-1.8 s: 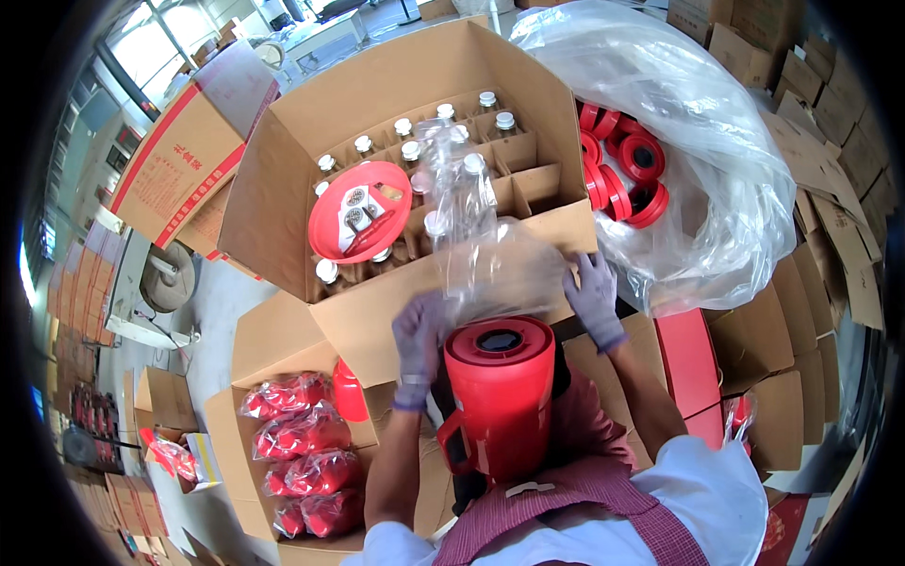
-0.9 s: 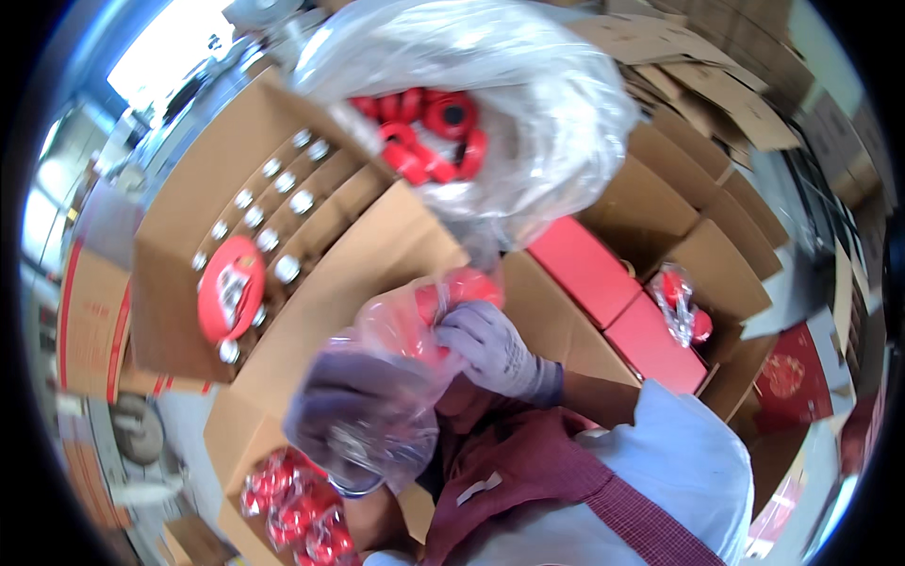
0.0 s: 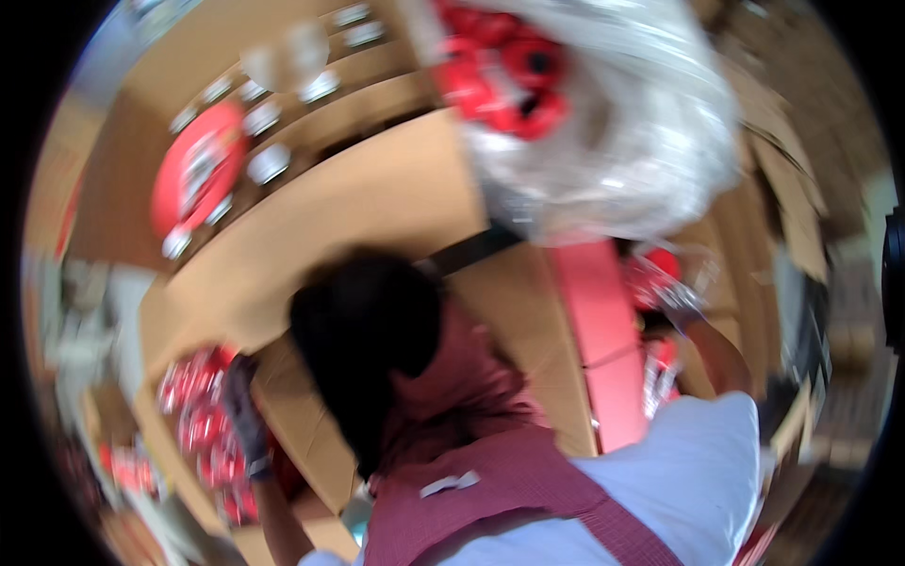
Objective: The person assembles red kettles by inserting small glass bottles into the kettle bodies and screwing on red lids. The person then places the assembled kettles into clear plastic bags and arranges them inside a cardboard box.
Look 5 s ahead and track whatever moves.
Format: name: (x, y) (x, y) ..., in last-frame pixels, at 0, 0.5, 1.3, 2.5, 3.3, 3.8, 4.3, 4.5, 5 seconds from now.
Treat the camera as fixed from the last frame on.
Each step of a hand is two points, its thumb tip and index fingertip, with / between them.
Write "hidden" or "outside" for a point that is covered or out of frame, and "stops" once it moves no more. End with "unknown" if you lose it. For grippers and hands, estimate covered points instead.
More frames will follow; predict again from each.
red kettle: (653, 276) hidden hidden hidden hidden (645, 292) stops
clear plastic bag: (665, 273) hidden hidden hidden hidden (644, 283) stops
red kettle: (236, 356) (236, 356) (233, 380) (299, 375) (332, 373) (332, 373) (292, 385) (259, 381) (241, 303)
red cup-shaped kettle cap: hidden (241, 323) (237, 336) (213, 152) stops
silver glass bottle liner: (321, 91) (321, 91) (321, 91) (317, 80) (262, 93) (245, 287) (350, 370) (297, 353) (264, 263)
left hand: (241, 379)/(245, 359) (261, 394)/(263, 391) (236, 421)/(235, 407) (270, 335)/(293, 322) (229, 168)/(229, 143) (243, 289)/(214, 224) (300, 391)/(292, 365) (300, 355)/(277, 321) (343, 317)/(300, 281)
right hand: (667, 295)/(665, 293) (673, 277)/(671, 274) (326, 331)/(286, 298) (308, 86)/(315, 61) (340, 57)/(357, 18) (387, 310)/(367, 277) (361, 423)/(285, 356) (286, 436)/(187, 344) (194, 328)/(156, 241)

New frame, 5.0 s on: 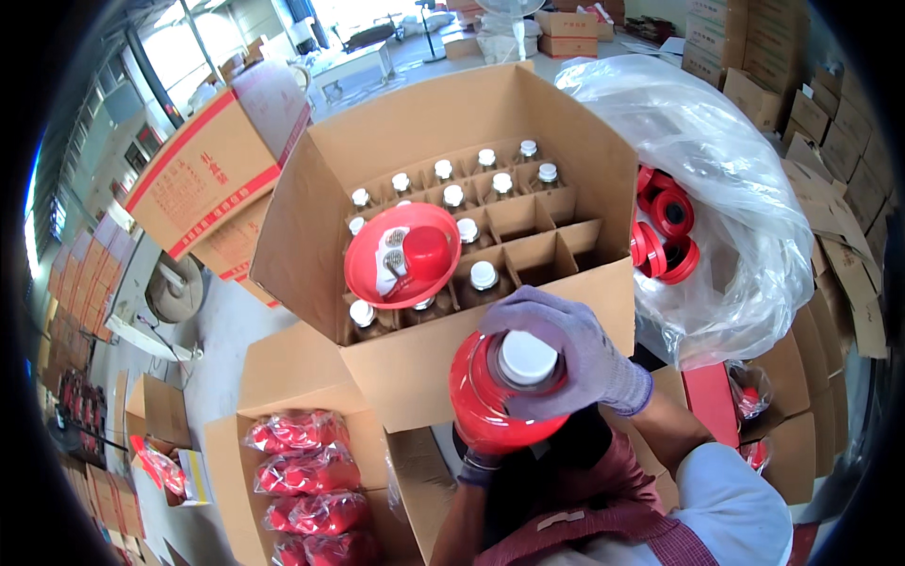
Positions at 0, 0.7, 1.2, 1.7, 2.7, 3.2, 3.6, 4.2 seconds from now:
red kettle: (502, 392) (530, 423) (561, 457) (543, 468) stops
silver glass bottle liner: (523, 362) (490, 382) (541, 422) (532, 433) (532, 433) (532, 433) hidden hidden
red round screw lid with black center: (677, 260) (677, 260) (683, 256) (568, 287) (498, 325) (571, 352) (519, 407) (545, 423)
left hand: (527, 417)/(493, 382) (473, 407)/(483, 361) (531, 437)/(529, 408) (567, 317)/(553, 275) (489, 341)/(496, 312) (564, 419)/(600, 365) (512, 455)/(515, 391) (513, 404)/(509, 374)
right hand: (507, 404)/(491, 326) (594, 452)/(590, 419) (699, 254)/(708, 250) (592, 308)/(583, 279) (518, 357)/(516, 290) (574, 326)/(529, 305) (551, 349)/(532, 356) (577, 467)/(555, 437)

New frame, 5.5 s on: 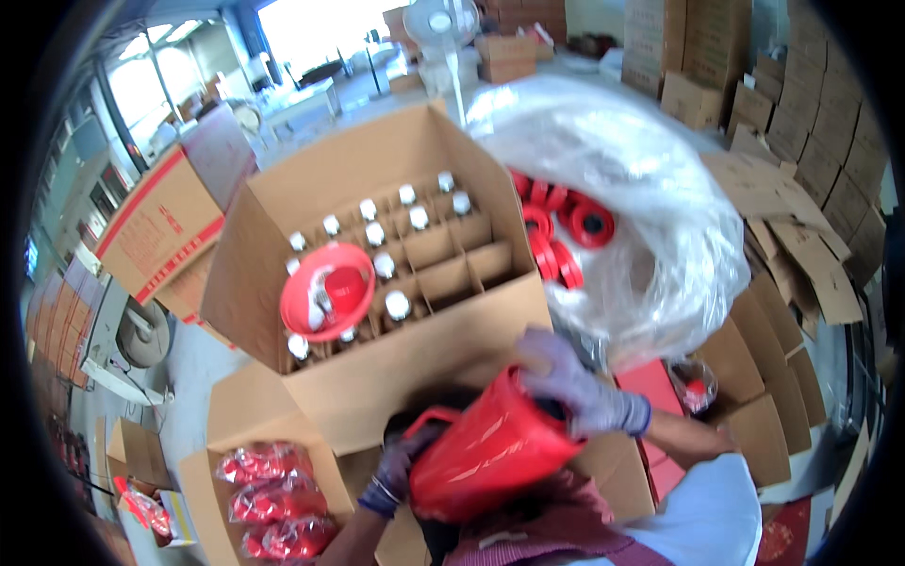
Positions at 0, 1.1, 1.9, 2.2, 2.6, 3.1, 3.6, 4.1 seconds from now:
red kettle: (491, 450) (482, 431) (469, 442) (473, 422) (455, 420) (303, 391) (312, 332) (328, 376)
red cup-shaped kettle cap: (345, 287) (345, 287) (345, 287) (345, 287) (345, 287) (347, 281) (401, 364) (410, 449)
red round screw lid with black center: (546, 406) (530, 395) (533, 404) (546, 397) (511, 384) (250, 334) (251, 309) (268, 318)
left hand: (428, 447)/(442, 428) (410, 429)/(414, 414) (403, 422)/(411, 406) (439, 435)/(441, 417) (392, 418)/(393, 406) (296, 445)/(302, 417) (339, 386)/(326, 359) (339, 434)/(334, 412)
right hand: (564, 430)/(522, 379) (530, 419)/(498, 351) (538, 442)/(495, 383) (526, 363)/(508, 357) (504, 387)/(479, 345) (345, 296)/(334, 258) (414, 411)/(396, 358) (430, 379)/(426, 365)

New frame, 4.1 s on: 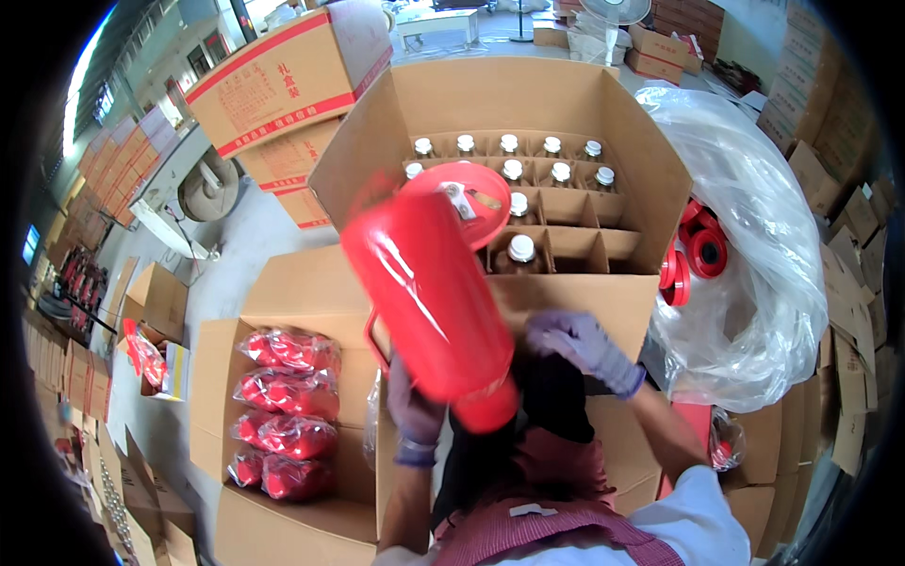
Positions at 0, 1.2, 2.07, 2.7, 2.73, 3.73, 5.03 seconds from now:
red kettle: (428, 297) (463, 436) (534, 427) (534, 427) (534, 427) (534, 427) (655, 426)
red round screw lid with black center: (390, 212) (511, 431) (558, 368) (558, 368) (558, 368) (558, 368) hidden
clear plastic bag: (297, 477) (297, 477) (286, 469) (275, 388) (292, 377) (550, 276) (666, 413)
left hand: (413, 363)/(414, 336) (447, 393)/(457, 394) (299, 458)/(275, 455) (322, 377)/(322, 356) (317, 356)/(324, 330) (469, 331)/(483, 323) (596, 377)/(608, 338)
right hand: (535, 338)/(529, 321) (550, 422)/(535, 424) (490, 208)/(483, 192) (361, 378)/(342, 345) (366, 360)/(351, 330) (604, 329)/(606, 325) (702, 428)/(715, 415)

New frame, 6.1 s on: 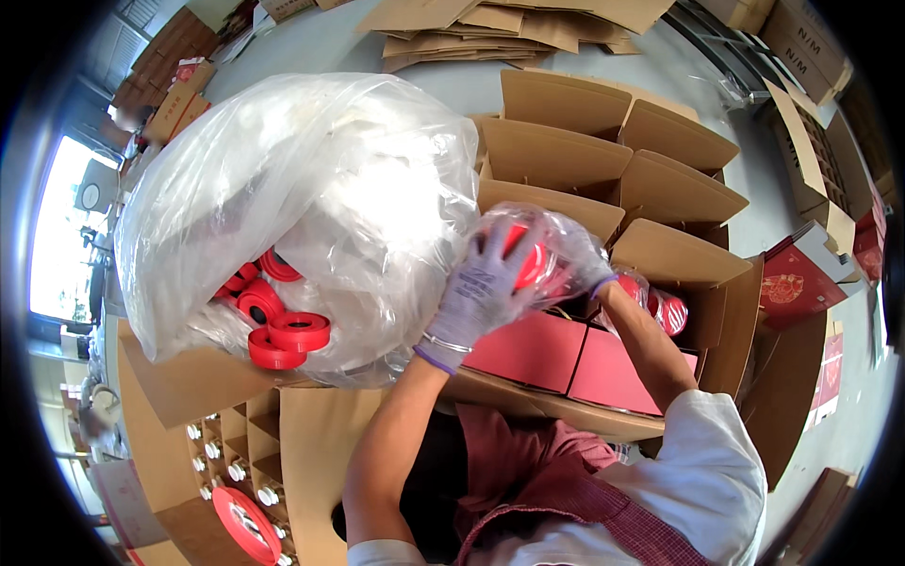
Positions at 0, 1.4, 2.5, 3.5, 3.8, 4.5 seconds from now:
red kettle: (530, 259) (511, 274) hidden hidden hidden hidden
clear plastic bag: (537, 252) (511, 259) hidden hidden hidden hidden
red gift box with flap lid: (544, 255) (529, 266) (531, 263) (527, 269) stops
left hand: (536, 283)/(542, 229) (518, 282)/(491, 258) (473, 281)/(477, 258) (588, 293)/(584, 282) (616, 284)/(607, 262) (621, 322)/(608, 282)
right hand: (541, 257)/(538, 220) (565, 302)/(585, 259) (567, 294)/(600, 254) (584, 348)/(599, 310) (639, 351)/(665, 308) (721, 339)/(721, 312)

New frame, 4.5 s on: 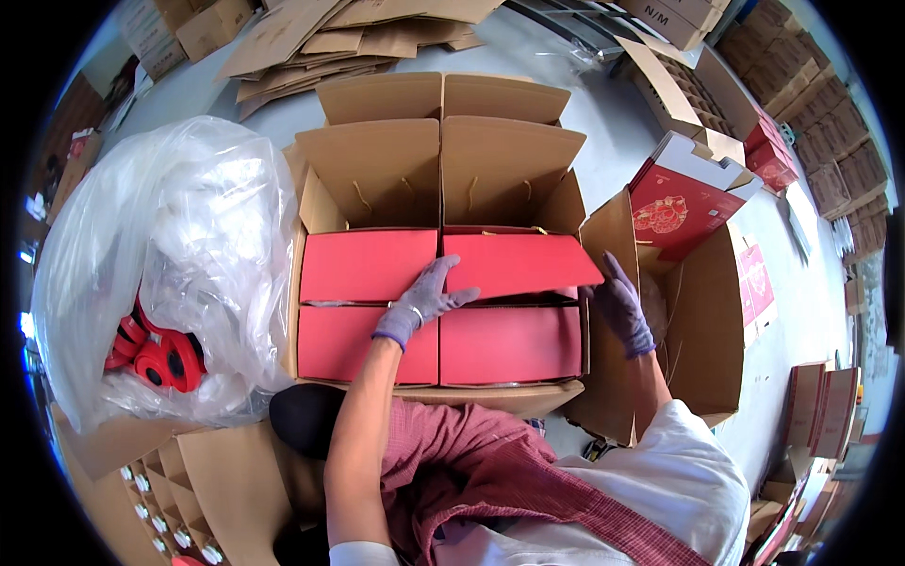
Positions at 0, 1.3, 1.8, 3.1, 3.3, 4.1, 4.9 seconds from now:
red kettle: hidden outside outside (337, 560) (395, 556) outside outside
red cup-shaped kettle cap: hidden outside outside outside outside (155, 497) hidden
silver glass bottle liner: hidden (217, 550) (217, 550) (217, 550) (217, 550) (217, 550) outside
red shallow dish with stickers: outside outside outside outside outside (157, 479) (156, 478)
red gift box with flap lid: (518, 265) (443, 387) stops
left hand: (475, 294)/(454, 259) (378, 470)/(354, 461) outside (376, 555)/(365, 545) (414, 552)/(408, 540) outside outside
right hand: (598, 281)/(593, 256) (506, 249)/(496, 231) (317, 306)/(291, 296) outside outside (182, 497)/(173, 496) unknown

